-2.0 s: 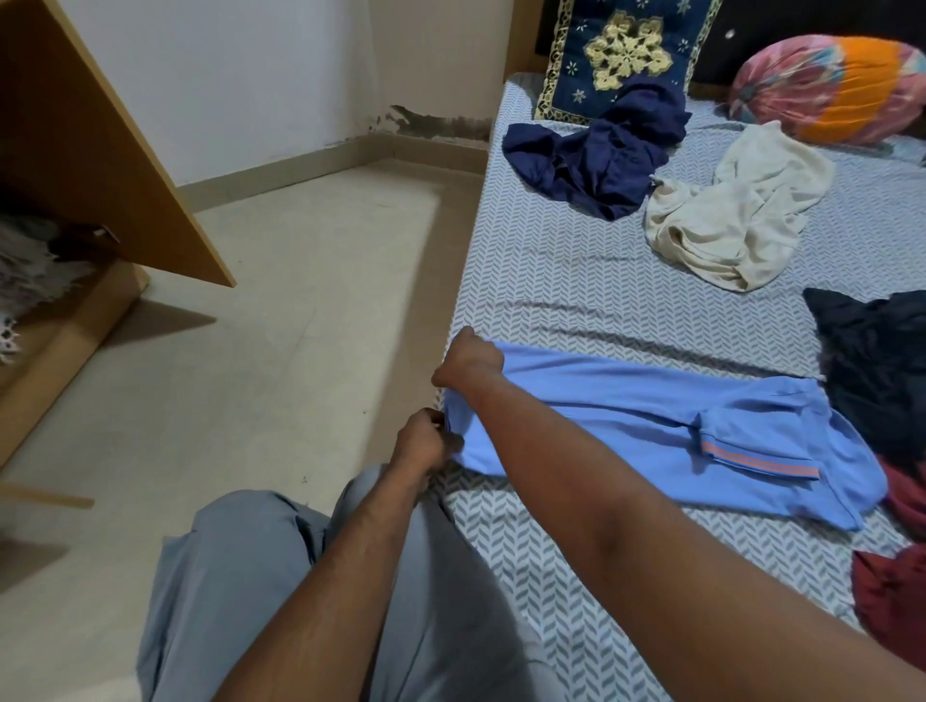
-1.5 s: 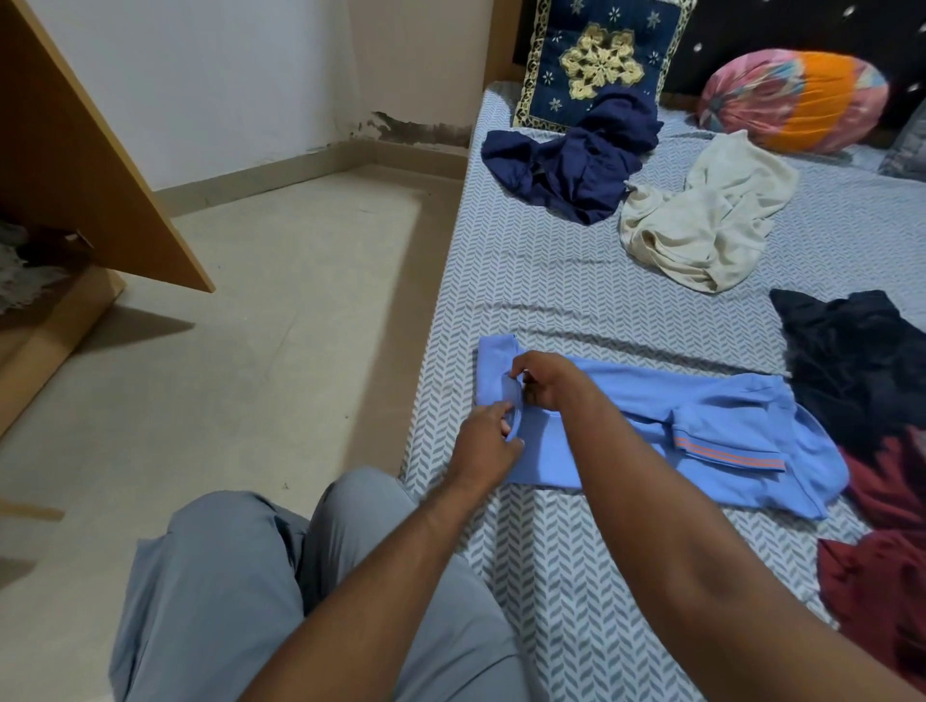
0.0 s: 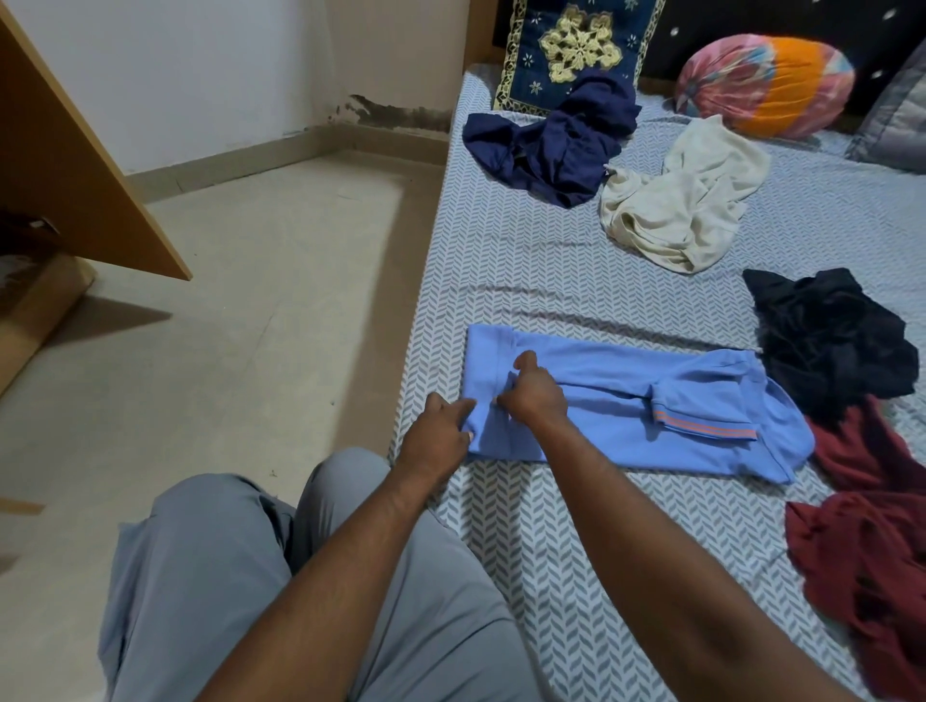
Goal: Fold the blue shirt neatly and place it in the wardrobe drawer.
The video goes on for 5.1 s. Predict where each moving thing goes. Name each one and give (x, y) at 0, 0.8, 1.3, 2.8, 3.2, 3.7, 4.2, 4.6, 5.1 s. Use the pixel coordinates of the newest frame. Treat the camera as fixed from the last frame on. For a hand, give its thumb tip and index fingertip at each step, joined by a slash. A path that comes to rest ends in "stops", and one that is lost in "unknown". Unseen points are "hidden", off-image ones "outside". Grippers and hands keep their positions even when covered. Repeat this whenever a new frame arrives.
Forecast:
light blue polo shirt: (637, 408) (637, 403) (536, 393) (553, 401) (503, 386) (496, 385) (555, 367) (614, 427) (565, 479)
left hand: (465, 435)/(471, 404) (482, 418)/(465, 420) (333, 397)/(330, 388) (479, 397)/(489, 363) (492, 428)/(494, 371) (526, 472)/(533, 461) (491, 371)/(505, 354) (509, 376)/(516, 374) (504, 395)/(507, 394)
right hand: (502, 394)/(521, 367) (466, 368)/(477, 356) (360, 319)/(355, 309) (617, 407)/(614, 369) (602, 369)/(556, 360) (577, 362)/(555, 358) (618, 345)/(608, 328) (725, 397)/(735, 390) (631, 413)/(642, 419)

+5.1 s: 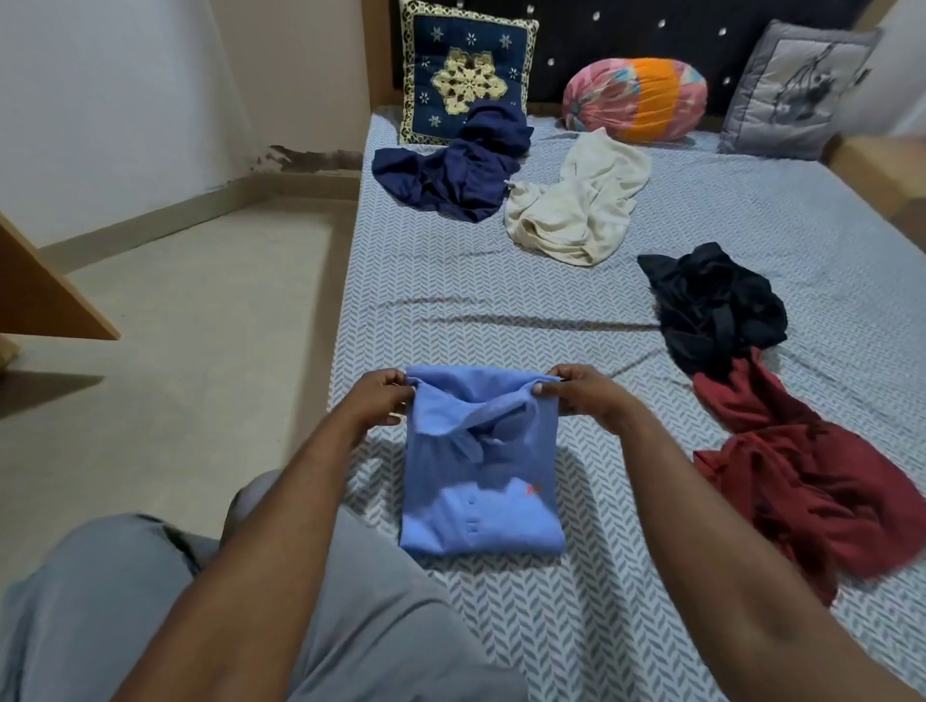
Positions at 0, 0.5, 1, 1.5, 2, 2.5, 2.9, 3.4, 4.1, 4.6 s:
left hand: (415, 393)/(417, 391) (415, 422)/(403, 436) (452, 415)/(449, 405) (463, 388)/(428, 388) (452, 379)/(423, 386) (423, 393)/(421, 402) (415, 404)/(418, 392) (412, 374)/(419, 387) (426, 379)/(417, 381) (442, 376)/(449, 361)
right hand: (533, 390)/(544, 394) (536, 404)/(565, 419) (514, 375)/(523, 369) (456, 368)/(439, 361) (432, 372)/(432, 375) (441, 360)/(446, 367) (436, 361)/(443, 359) (453, 381)/(450, 359) (450, 417)/(463, 416) (502, 372)/(528, 376)

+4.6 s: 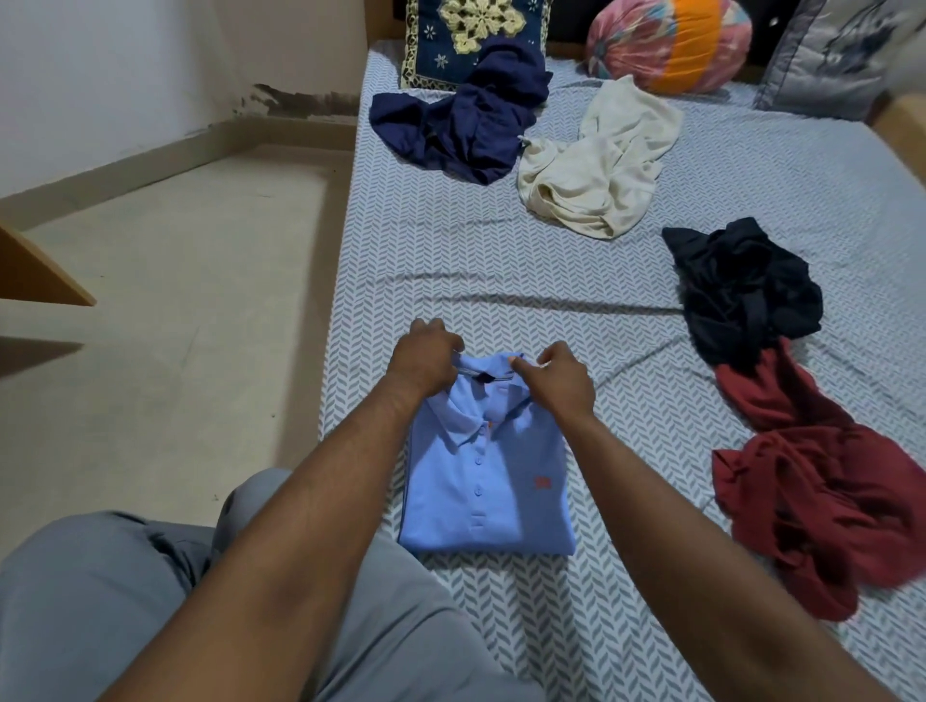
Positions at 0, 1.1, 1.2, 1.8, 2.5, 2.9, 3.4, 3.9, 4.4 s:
left hand: (448, 365)/(455, 347) (476, 356)/(468, 357) (475, 369)/(462, 366) (502, 416)/(492, 391) (500, 412)/(484, 412) (438, 381)/(430, 351) (426, 424)/(430, 431) (419, 435)/(403, 437) (442, 494)/(410, 490)
right hand: (514, 364)/(542, 367) (540, 373)/(530, 370) (539, 374)/(528, 371) (545, 403)/(515, 380) (533, 393)/(518, 384) (520, 373)/(530, 349) (541, 414)/(542, 422) (550, 426)/(564, 418) (523, 470)/(558, 477)

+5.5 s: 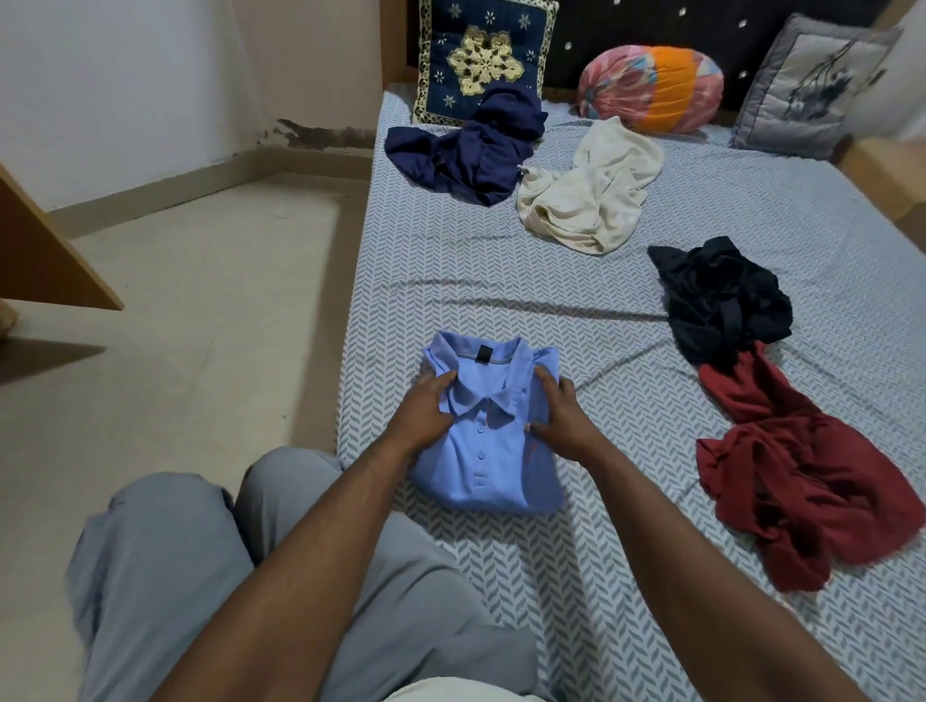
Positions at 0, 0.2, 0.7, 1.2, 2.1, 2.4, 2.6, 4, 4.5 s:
light blue polo shirt: (488, 426) (454, 385) (238, 232) outside hidden outside outside outside hidden
left hand: (451, 413)/(451, 372) (424, 385)/(429, 332) (219, 274)/(235, 200) outside unknown
right hand: (529, 428)/(542, 370) (505, 398)/(520, 335) (363, 287)/(373, 211) outside outside outside outside outside outside

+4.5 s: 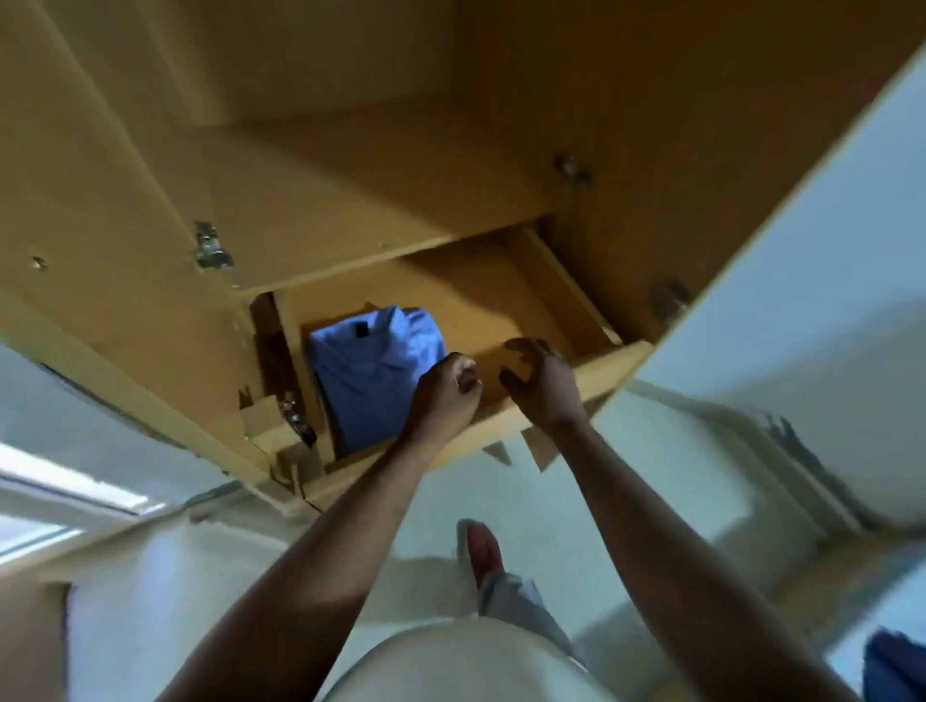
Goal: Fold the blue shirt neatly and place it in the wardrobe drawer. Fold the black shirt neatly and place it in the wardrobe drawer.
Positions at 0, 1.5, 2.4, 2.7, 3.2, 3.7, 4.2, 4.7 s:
left hand: (475, 385)/(478, 376) outside outside outside outside outside outside outside
right hand: (504, 374)/(510, 345) outside outside outside outside outside outside outside

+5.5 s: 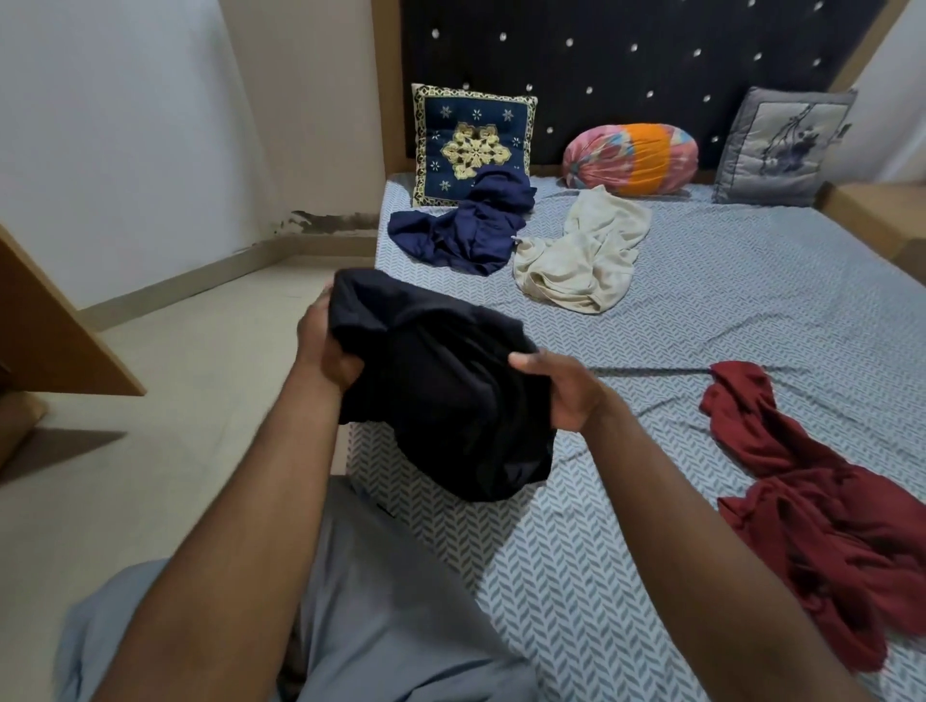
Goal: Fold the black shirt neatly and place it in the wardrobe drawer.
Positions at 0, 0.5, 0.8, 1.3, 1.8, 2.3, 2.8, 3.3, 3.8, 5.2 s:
black shirt: (449, 384) (510, 407) (504, 404) (509, 357) (498, 386) (495, 383) (486, 394) (491, 403) (490, 405) (493, 387)
left hand: (345, 286)/(369, 277) (489, 467)/(459, 471) (486, 459)/(476, 454) (401, 289)/(392, 285) (422, 453)/(419, 430) (376, 421)/(390, 423) (377, 459)/(373, 448) (361, 431)/(368, 427) (364, 452)/(374, 393) (364, 422)/(368, 431)
right hand: (504, 364)/(475, 360) (578, 422)/(602, 444) (551, 422)/(551, 426) (683, 333)/(666, 348) (566, 456)/(576, 428) (584, 442)/(593, 413) (601, 422)/(614, 421) (563, 467)/(561, 448) (573, 462)/(564, 448) (608, 431)/(624, 437)

